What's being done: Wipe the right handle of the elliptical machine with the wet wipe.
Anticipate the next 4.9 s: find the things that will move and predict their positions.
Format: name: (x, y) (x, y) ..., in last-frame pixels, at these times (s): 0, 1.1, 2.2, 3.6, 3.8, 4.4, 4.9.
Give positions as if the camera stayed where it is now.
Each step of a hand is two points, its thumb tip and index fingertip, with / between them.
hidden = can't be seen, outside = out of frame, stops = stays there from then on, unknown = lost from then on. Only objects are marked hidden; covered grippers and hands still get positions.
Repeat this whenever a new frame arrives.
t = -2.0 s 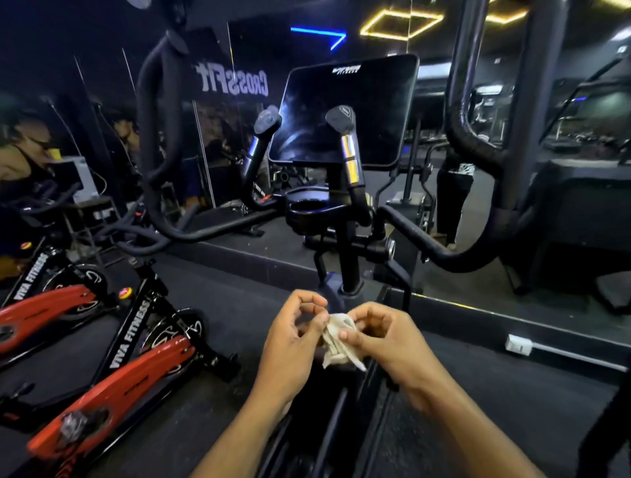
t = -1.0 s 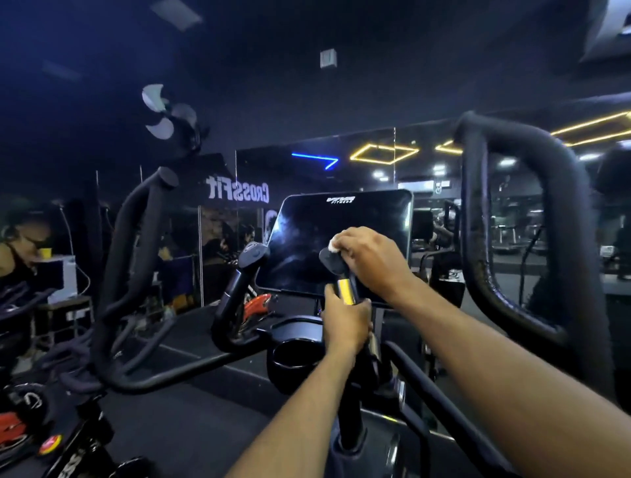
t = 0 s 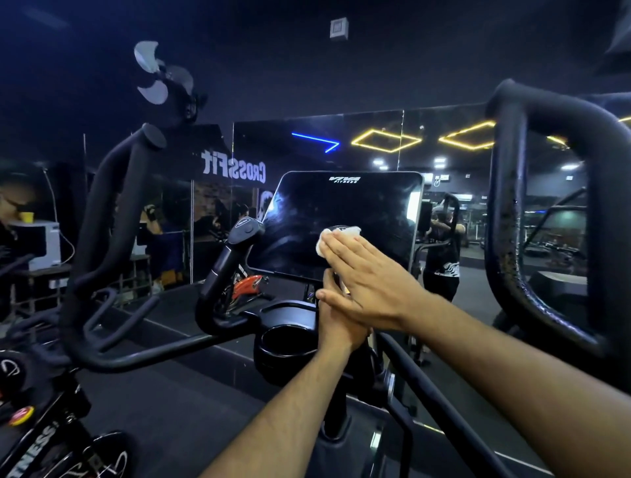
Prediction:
white wet wipe: (333, 239) (355, 243) (326, 231) (365, 298) (355, 259) (345, 273) (343, 274)
left hand: (365, 286)/(355, 274) (355, 276)/(342, 264) (304, 255)/(334, 234) (294, 259)/(333, 238) (300, 250)/(334, 236) (377, 210)/(379, 226) (372, 204)/(376, 220)
right hand: (322, 283)/(329, 235) (353, 251)/(352, 231) (353, 209)/(319, 231) (364, 324)/(368, 289) (357, 289)/(363, 255) (324, 314)/(350, 268) (340, 338)/(334, 283)

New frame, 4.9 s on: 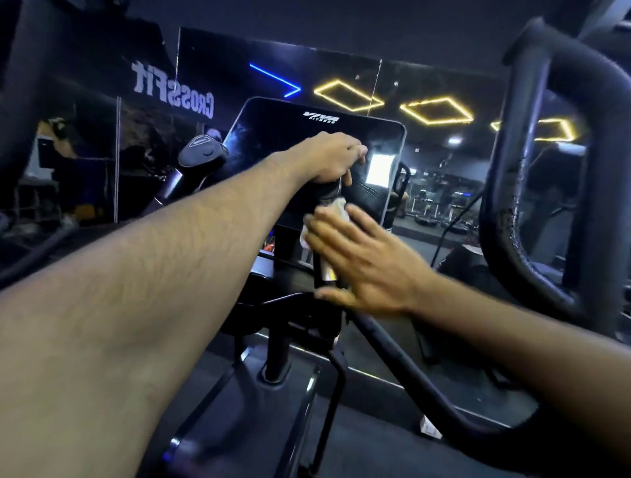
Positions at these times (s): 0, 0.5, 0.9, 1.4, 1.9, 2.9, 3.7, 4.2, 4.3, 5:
white wet wipe: (325, 219) (312, 250) (317, 255) (325, 262) (319, 242) (340, 218) (342, 316) (342, 301) (335, 322) (336, 336)
left hand: (360, 146)/(360, 165) (358, 139)/(358, 163) (360, 139)/(355, 166) (358, 135)/(354, 163) (358, 135)/(353, 165) (358, 134)/(351, 160) (360, 129)/(352, 156) (378, 181)/(356, 190) (379, 182)/(353, 190) (370, 168)/(354, 187)
right hand: (315, 287)/(312, 228) (324, 318)/(311, 263) (301, 273)/(320, 239) (325, 289)/(312, 271) (296, 275)/(325, 230) (342, 200)/(306, 218) (348, 305)/(313, 321) (340, 308)/(314, 304) (340, 320)/(325, 301) (347, 327)/(327, 311)

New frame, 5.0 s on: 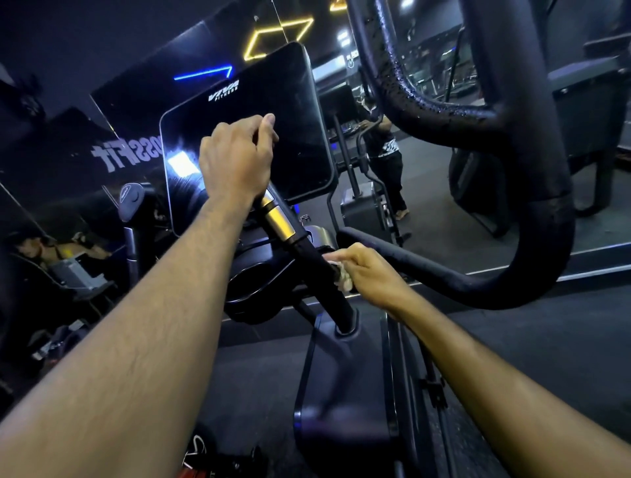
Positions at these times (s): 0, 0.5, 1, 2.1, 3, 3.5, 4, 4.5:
white wet wipe: (341, 275) (329, 252) (326, 247) (331, 269) (302, 254) (319, 269) (334, 258) (281, 250)
left hand: (263, 114)/(270, 140) (261, 114)/(271, 143) (261, 114)/(271, 141) (257, 112)/(268, 141) (271, 149)/(278, 147) (270, 151)/(280, 150) (254, 153)/(261, 143) (249, 273)/(253, 281)
right hand: (345, 262)/(322, 259) (336, 253)/(321, 266) (333, 244)/(322, 253) (341, 259)/(326, 267) (302, 243)/(307, 237) (323, 258)/(321, 246) (333, 257)/(325, 254) (303, 275)/(303, 271)

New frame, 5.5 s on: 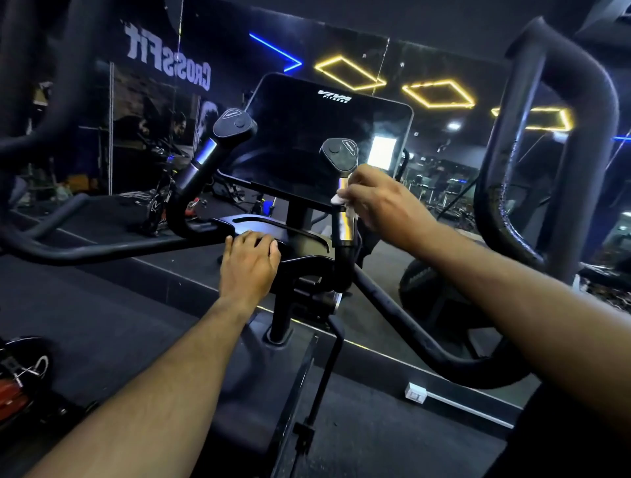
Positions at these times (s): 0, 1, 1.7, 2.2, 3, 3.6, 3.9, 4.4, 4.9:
white wet wipe: (340, 195) (354, 258) (340, 273) (342, 275) (346, 279) (342, 298) (340, 294) (348, 286) (341, 295)
left hand: (270, 244)/(268, 252) (301, 268)/(303, 252) (331, 260)/(328, 235) (309, 294)/(313, 269) (277, 349)/(290, 321) (293, 361)/(302, 332) (272, 373)/(281, 344) (290, 342)/(301, 306) (317, 311)/(326, 276)
right hand: (350, 206)/(345, 204) (365, 260)/(360, 252) (351, 271)/(330, 270) (368, 233)/(333, 253) (361, 271)/(332, 274) (341, 297)/(342, 290) (356, 282)/(345, 270) (340, 293)/(348, 278) (338, 302)/(340, 288)

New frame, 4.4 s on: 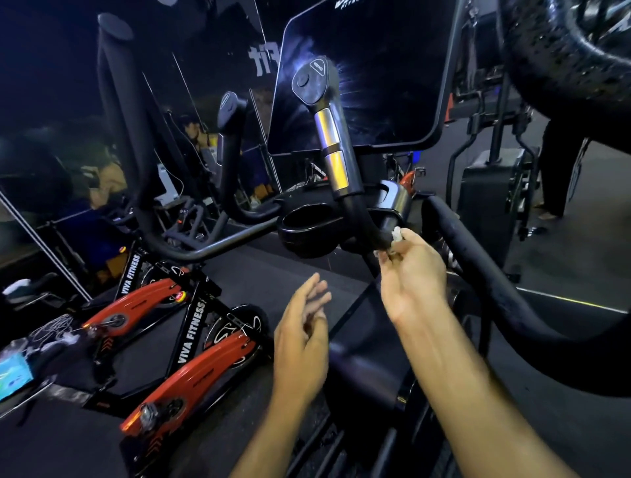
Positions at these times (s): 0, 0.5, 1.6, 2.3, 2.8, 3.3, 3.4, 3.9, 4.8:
white wet wipe: (395, 239) (377, 252) (346, 207) (370, 236) (370, 239) (385, 241) (387, 238) (400, 284) hidden
left hand: (318, 311)/(322, 273) (343, 276)/(344, 235) (337, 244)/(322, 219) (310, 257)/(294, 237) (311, 266)/(298, 244) (320, 268)/(309, 244) (322, 268)/(310, 245) (347, 281)/(340, 260) (333, 279)/(321, 256)
right hand: (387, 249)/(391, 229) (377, 261)/(371, 245) (339, 205)/(363, 201) (348, 232)/(360, 237) (345, 228)/(356, 221) (368, 235)/(380, 224) (370, 236)/(380, 223) (395, 272)/(384, 273) (379, 210)/(367, 222)

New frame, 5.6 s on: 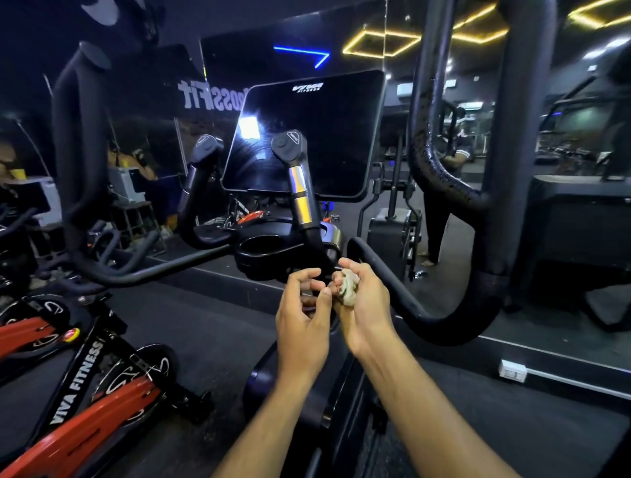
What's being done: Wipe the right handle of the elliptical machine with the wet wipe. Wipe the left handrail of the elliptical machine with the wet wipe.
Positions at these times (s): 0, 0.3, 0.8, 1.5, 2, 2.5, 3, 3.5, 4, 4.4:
white wet wipe: (346, 287) (392, 241) (465, 154) (447, 190) (471, 21) (458, 188) (458, 192) (434, 191) (447, 195) (459, 199)
left hand: (328, 290)/(325, 274) (362, 255)/(361, 235) (399, 148)/(396, 119) (453, 42)/(440, 78) (446, 42)/(443, 80) (424, 53)/(438, 83) (422, 57)/(434, 79) (418, 56)/(429, 78) (420, 60)/(434, 76) (420, 64)/(435, 79)
right hand: (343, 272)/(339, 263) (383, 240)/(377, 242) (481, 145)/(470, 135) (457, 186)/(448, 188) (488, 15)/(482, 14) (492, 202)/(478, 212) (478, 184)/(471, 194) (454, 185)/(442, 190) (445, 190)/(442, 193) (487, 201)/(452, 210)

